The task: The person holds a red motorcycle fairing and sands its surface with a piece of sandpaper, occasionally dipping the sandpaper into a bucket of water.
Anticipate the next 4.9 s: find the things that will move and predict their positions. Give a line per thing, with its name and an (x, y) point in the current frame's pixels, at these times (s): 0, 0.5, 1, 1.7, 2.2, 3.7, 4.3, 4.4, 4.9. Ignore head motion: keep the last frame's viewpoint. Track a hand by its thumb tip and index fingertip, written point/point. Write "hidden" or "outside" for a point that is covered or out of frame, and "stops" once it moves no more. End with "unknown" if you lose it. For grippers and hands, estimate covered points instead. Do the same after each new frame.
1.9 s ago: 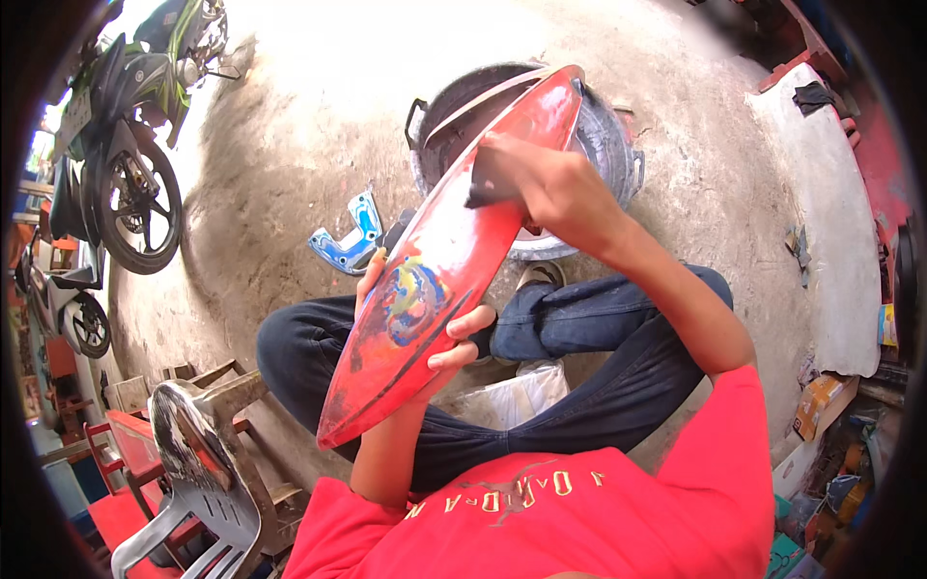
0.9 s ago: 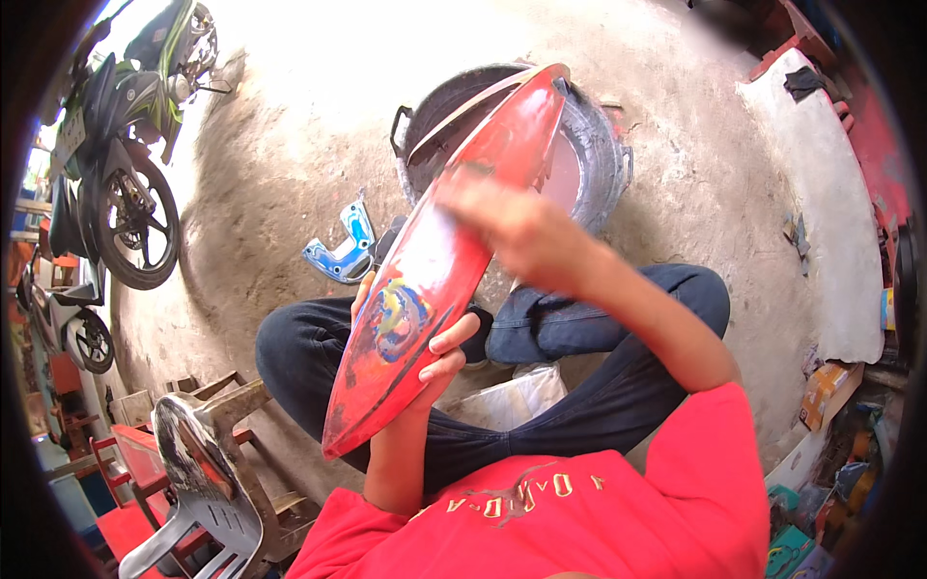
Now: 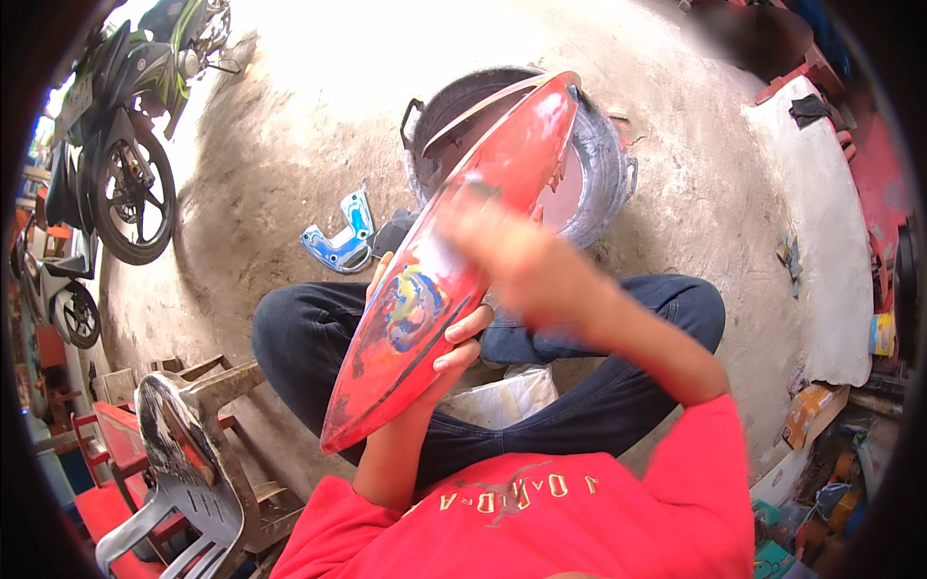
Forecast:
piece of dark sandpaper: (466, 210) (464, 201) (469, 199) (486, 175) (428, 236) (515, 154) (506, 146) (467, 199) (493, 168)
right hand: (484, 252)/(447, 209) (483, 236)/(450, 195) (482, 236)/(456, 193) (498, 210)/(476, 172) (481, 262)/(445, 234) (529, 180)/(511, 150) (518, 200)/(493, 157) (485, 252)/(452, 204) (509, 202)/(486, 163)

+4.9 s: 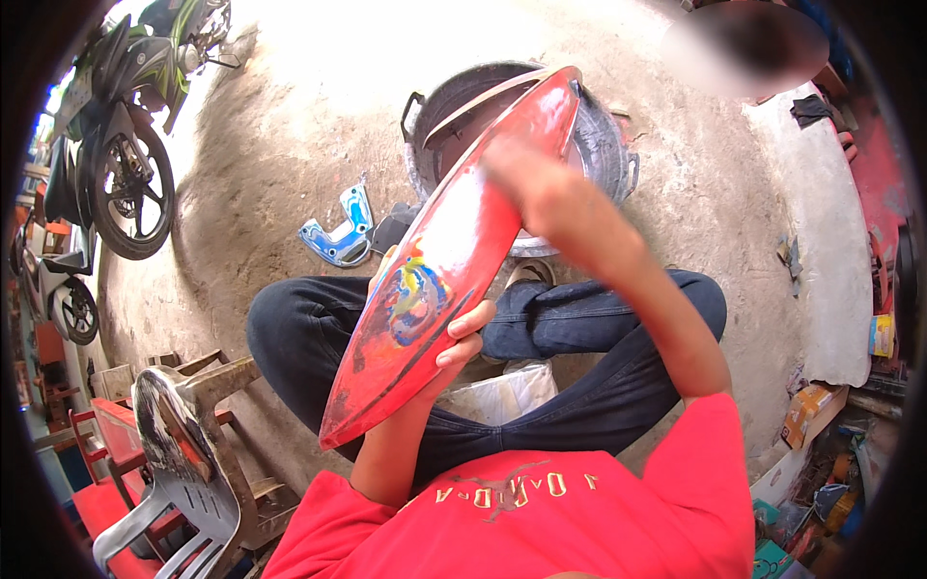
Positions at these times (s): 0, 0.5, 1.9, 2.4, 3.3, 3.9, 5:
red motorcycle fairing: (450, 250) (452, 246) (435, 257) (428, 260) (467, 232) (462, 225) (455, 208)
piece of dark sandpaper: (495, 159) (526, 125) (448, 203) (469, 171) (478, 170) (514, 131) (443, 230)
left hand: (389, 266)/(442, 243) (390, 264)/(440, 241) (347, 292)/(398, 242) (321, 267)/(429, 238) (414, 241)/(478, 220) (387, 255)/(450, 231) (384, 246)/(431, 227)
right hand: (511, 194)/(488, 154) (534, 149)/(516, 126) (486, 248)/(446, 221) (507, 225)/(469, 182) (505, 214)/(477, 181) (537, 179)/(507, 139) (476, 268)/(431, 241)

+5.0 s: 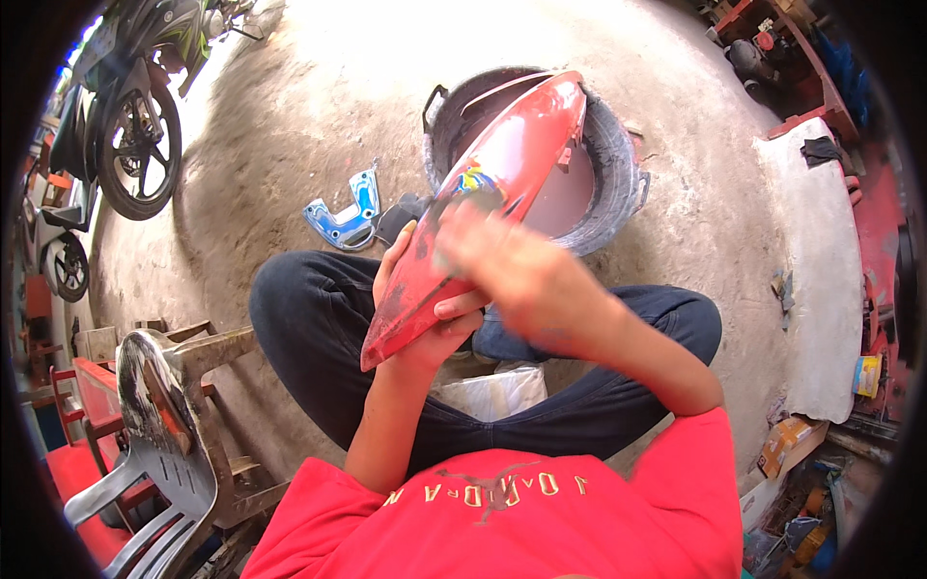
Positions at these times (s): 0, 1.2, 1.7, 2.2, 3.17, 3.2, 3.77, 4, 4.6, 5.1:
piece of dark sandpaper: (463, 220) (510, 150) (469, 201) (498, 169) (458, 236) (511, 159) (422, 269) (509, 160) (497, 179) (489, 173)
left hand: (401, 230)/(452, 216) (403, 231)/(453, 218) (409, 234)/(454, 217) (420, 225)/(466, 216) (401, 238)/(453, 220) (404, 238)/(460, 222) (412, 243)/(444, 234) (432, 242)/(465, 243) (418, 235)/(464, 229) (429, 235)/(465, 234)
right hand: (490, 262)/(450, 229) (520, 199)/(505, 163) (474, 250)/(459, 219) (509, 202)/(494, 176) (508, 243)/(478, 208) (524, 214)/(496, 180) (469, 287)/(435, 253) (515, 203)/(495, 164) (502, 217)/(493, 188) (505, 206)/(484, 168)

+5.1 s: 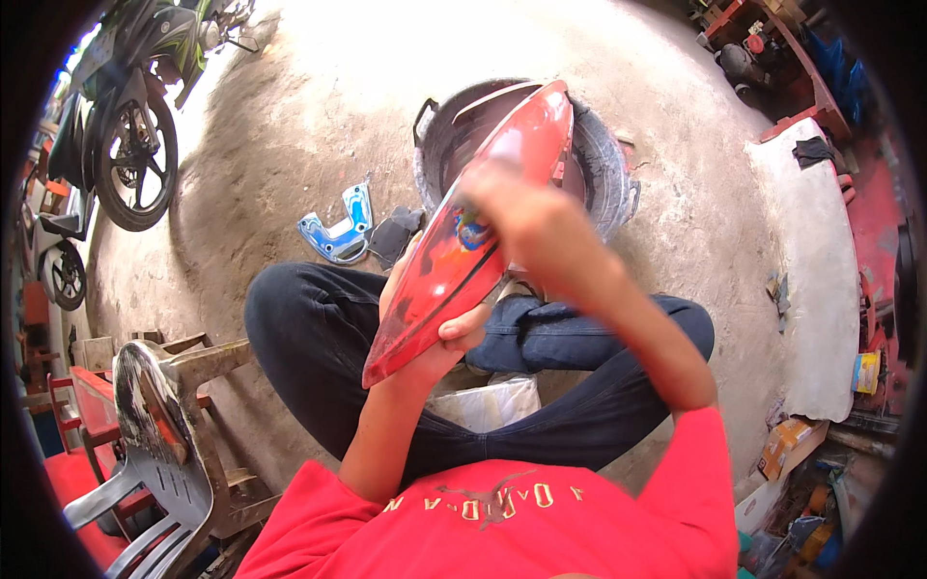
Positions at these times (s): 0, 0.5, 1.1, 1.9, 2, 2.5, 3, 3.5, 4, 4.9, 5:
piece of dark sandpaper: (477, 187) (448, 241) (430, 271) (464, 211) (512, 148) (416, 301) (479, 186) (439, 245) (501, 159) (453, 220) (486, 176)
left hand: (418, 249)/(454, 248) (394, 250)/(435, 231) (384, 246)/(427, 227) (395, 248)/(446, 235) (396, 247)/(450, 233) (373, 246)/(432, 215) (397, 246)/(460, 235) (383, 251)/(441, 231) (381, 248)/(447, 226) (400, 255)/(453, 239) (402, 255)/(455, 242)
right hand: (492, 219)/(471, 182) (468, 291)/(438, 255) (472, 301)/(432, 275) (488, 254)/(461, 222) (507, 222)/(485, 189) (464, 308)/(426, 283) (488, 237)/(468, 207) (468, 300)/(432, 266) (514, 210)/(498, 179) (484, 241)/(452, 206) (503, 204)/(478, 164)

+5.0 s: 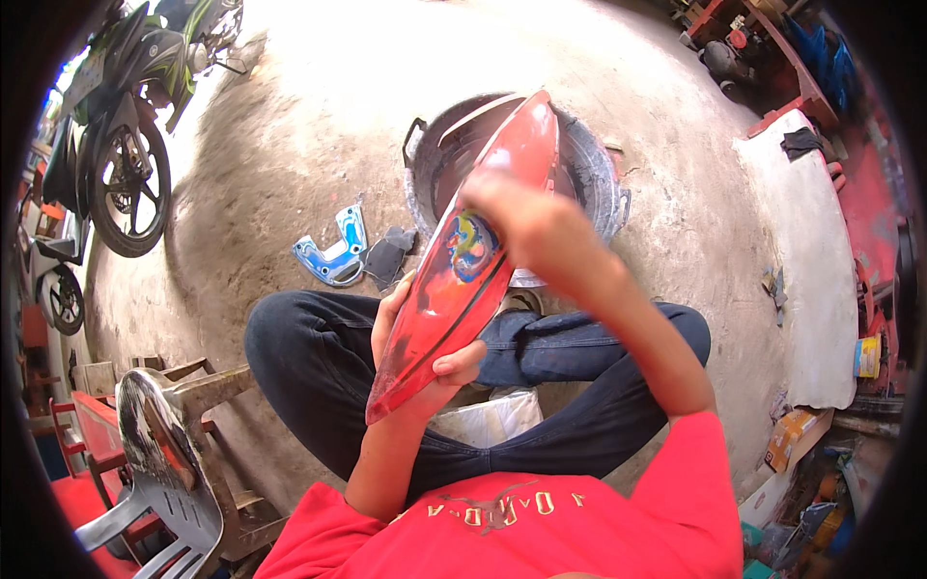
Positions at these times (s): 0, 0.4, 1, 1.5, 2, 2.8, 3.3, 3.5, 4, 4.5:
red motorcycle fairing: (466, 249) (466, 250) (444, 239) stops
piece of dark sandpaper: (477, 198) (502, 159) (465, 219) (465, 241) (471, 224) (499, 190) (535, 156) (589, 135) hidden hidden
left hand: (397, 280)/(448, 266) (392, 282)/(448, 262) (368, 279)/(422, 261) (374, 277)/(434, 253) (364, 281)/(418, 260) (371, 278)/(423, 254) (364, 275)/(422, 252) stops
right hand: (494, 225)/(468, 187) (509, 206)/(485, 176) (484, 270)/(460, 239) (479, 285)/(455, 255) (491, 267)/(467, 234) (508, 232)/(495, 194) (552, 172)/(534, 162) (607, 130)/(589, 133) (498, 243)/(502, 245) (562, 149)/(565, 159)

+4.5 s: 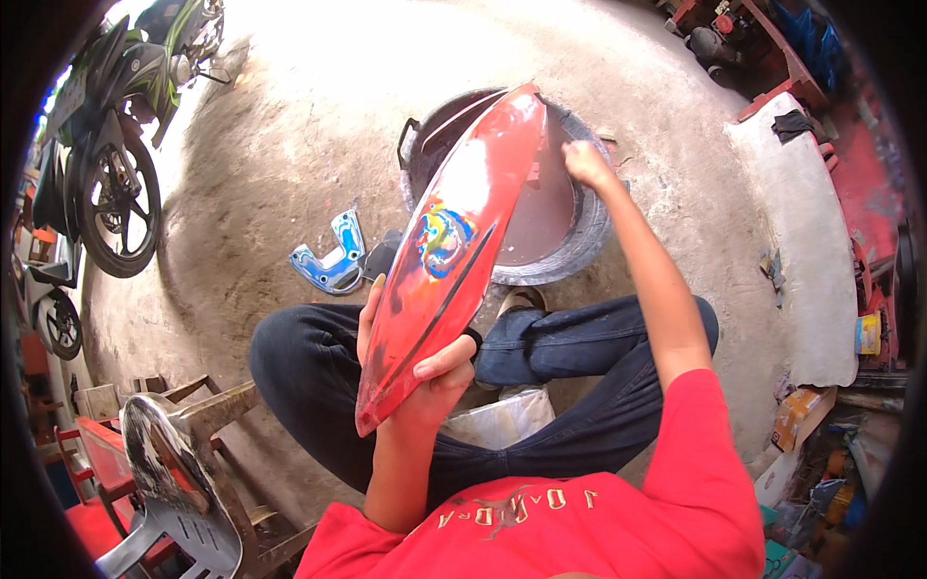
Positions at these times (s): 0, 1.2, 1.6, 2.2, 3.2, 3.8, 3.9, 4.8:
piece of dark sandpaper: hidden (482, 178) (463, 216) (486, 165) (492, 160) (465, 208) (477, 179) (485, 162)
left hand: (367, 290)/(426, 259) (375, 289)/(429, 266) (372, 292)/(430, 269) (374, 290)/(429, 272) (372, 294)/(430, 277) (371, 289)/(426, 269) (376, 288)/(430, 271) (369, 296)/(417, 276)
right hand: (558, 143)/(561, 153) (492, 243)/(468, 208) (481, 267)/(450, 235) (491, 226)/(468, 195) (494, 226)/(471, 199) (473, 258)/(448, 227) (478, 247)/(455, 218) (480, 255)/(456, 219)

